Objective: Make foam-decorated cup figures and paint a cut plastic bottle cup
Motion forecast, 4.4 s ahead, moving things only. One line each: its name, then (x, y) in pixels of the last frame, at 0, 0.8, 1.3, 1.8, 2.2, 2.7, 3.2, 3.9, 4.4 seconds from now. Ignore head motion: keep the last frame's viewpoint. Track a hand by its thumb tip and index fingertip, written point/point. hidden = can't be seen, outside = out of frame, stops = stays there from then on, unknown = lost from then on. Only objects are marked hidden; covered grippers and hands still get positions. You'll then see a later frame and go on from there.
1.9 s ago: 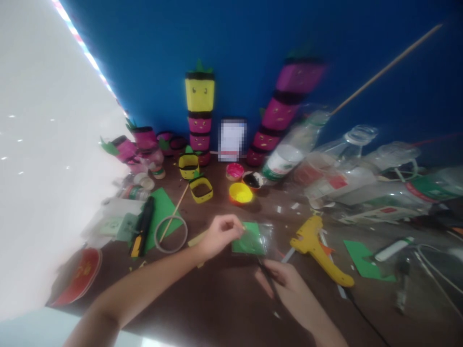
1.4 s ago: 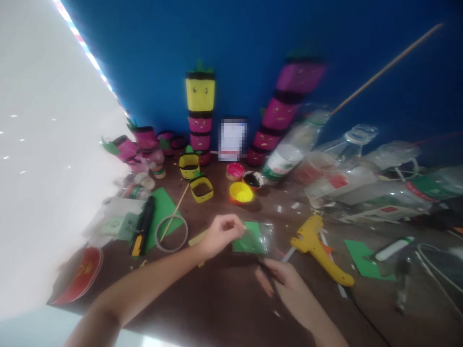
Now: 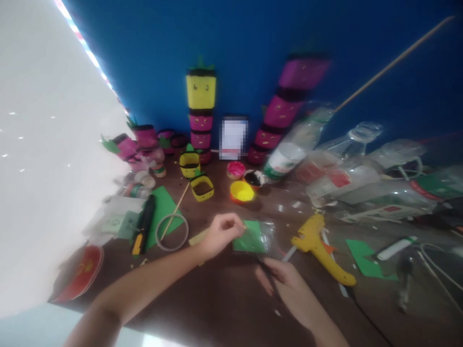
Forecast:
black-handled scissors: (263, 264) (263, 263) (264, 264) (264, 265) (265, 265) (265, 265) (266, 264) (267, 255) (259, 248)
tiny yellow foam piece: (245, 227) (244, 228) (244, 229) (243, 228) (245, 229) (246, 230) (244, 229) (246, 232) (252, 241)
left hand: (246, 230)/(240, 233) (246, 226)/(239, 233) (247, 228)/(240, 234) (243, 226)/(239, 232) (244, 227)/(241, 233) (244, 231)/(242, 235) (245, 229)/(242, 234) (244, 230)/(244, 236) (248, 246)/(250, 245)
right hand: (251, 270)/(269, 286) (252, 270)/(269, 286) (252, 271)/(270, 285) (253, 270)/(271, 286) (254, 270)/(271, 286) (253, 271)/(273, 288) (255, 270)/(272, 287) (267, 265)/(270, 262) (263, 248)/(254, 246)

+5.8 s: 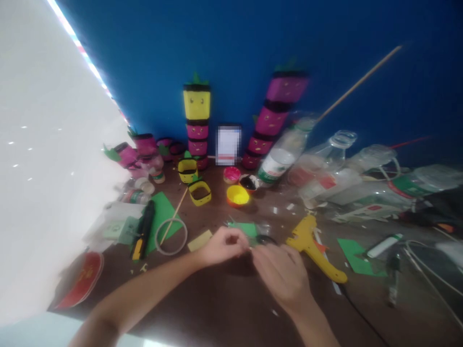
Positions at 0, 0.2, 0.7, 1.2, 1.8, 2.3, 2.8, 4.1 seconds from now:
yellow hot glue gun: (313, 248) (313, 248) (313, 248) (313, 248) (313, 248) (313, 248) (309, 245) (409, 280)
right hand: (260, 256)/(252, 256) (261, 256)/(251, 255) (263, 255)/(251, 254) (263, 255)/(252, 254) (263, 255)/(253, 253) (282, 252)/(278, 244) (310, 254)/(312, 241) (363, 272)/(377, 273)

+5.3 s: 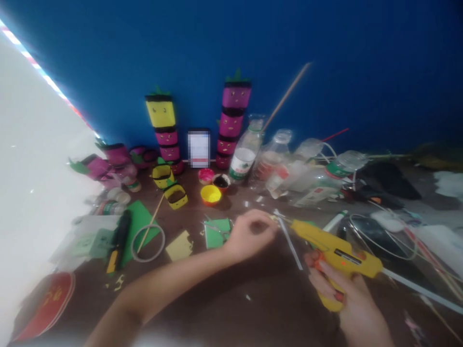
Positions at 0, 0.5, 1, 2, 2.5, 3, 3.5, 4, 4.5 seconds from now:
yellow hot glue gun: (334, 254) (346, 259) (363, 248) (297, 249) (296, 248) (295, 248) (295, 248) (290, 236) (268, 236)
tiny yellow foam piece: (277, 223) (266, 234) (263, 228) (247, 224) (247, 224) (247, 224) (247, 224) (244, 220) (238, 214)
left hand: (275, 228)/(277, 230) (263, 237)/(264, 240) (259, 229)/(259, 231) (245, 225)/(244, 226) (245, 225)/(244, 226) (244, 225)/(244, 227) (245, 225)/(244, 227) (244, 220)/(241, 224) (239, 213)/(235, 218)
right hand: (314, 257)/(313, 257) (320, 259)/(321, 257) (338, 248)/(333, 248) (281, 249)/(282, 257) (279, 250)/(281, 259) (278, 249)/(280, 257) (278, 249)/(279, 257) (282, 244)/(283, 243) (271, 241)/(271, 234)

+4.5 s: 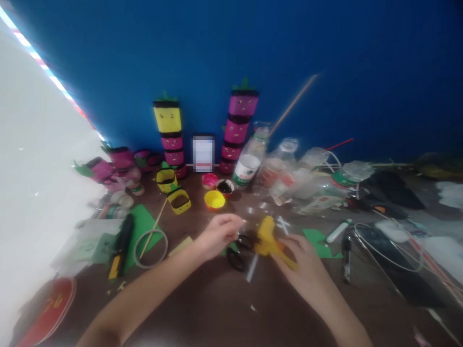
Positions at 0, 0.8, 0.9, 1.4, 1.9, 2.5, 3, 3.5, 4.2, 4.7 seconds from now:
tiny yellow foam piece: (245, 222) (251, 246) (250, 247) (248, 247) (248, 247) (220, 195) hidden hidden hidden hidden
yellow foam-covered cup ring with black trim: (179, 201) (179, 201) (179, 201) (179, 201) (179, 201) (179, 201) (179, 201) (179, 200) (197, 198) (212, 201)
left hand: (246, 222)/(241, 226) (251, 247)/(248, 252) (251, 248)/(248, 253) (248, 247)/(245, 254) (248, 249)/(244, 255) (179, 232)/(177, 240) (143, 232)/(144, 237) (170, 213)/(171, 217) (164, 210)/(161, 214) (183, 215)/(179, 220)
right hand: (276, 250)/(276, 242) (249, 246)/(247, 249) (249, 246)/(247, 249) (246, 250)/(245, 255) (243, 248)/(245, 256) (222, 196)/(221, 200) (194, 201)/(185, 181) (194, 203)/(185, 189) (195, 214)/(209, 171) (208, 217)/(233, 179)

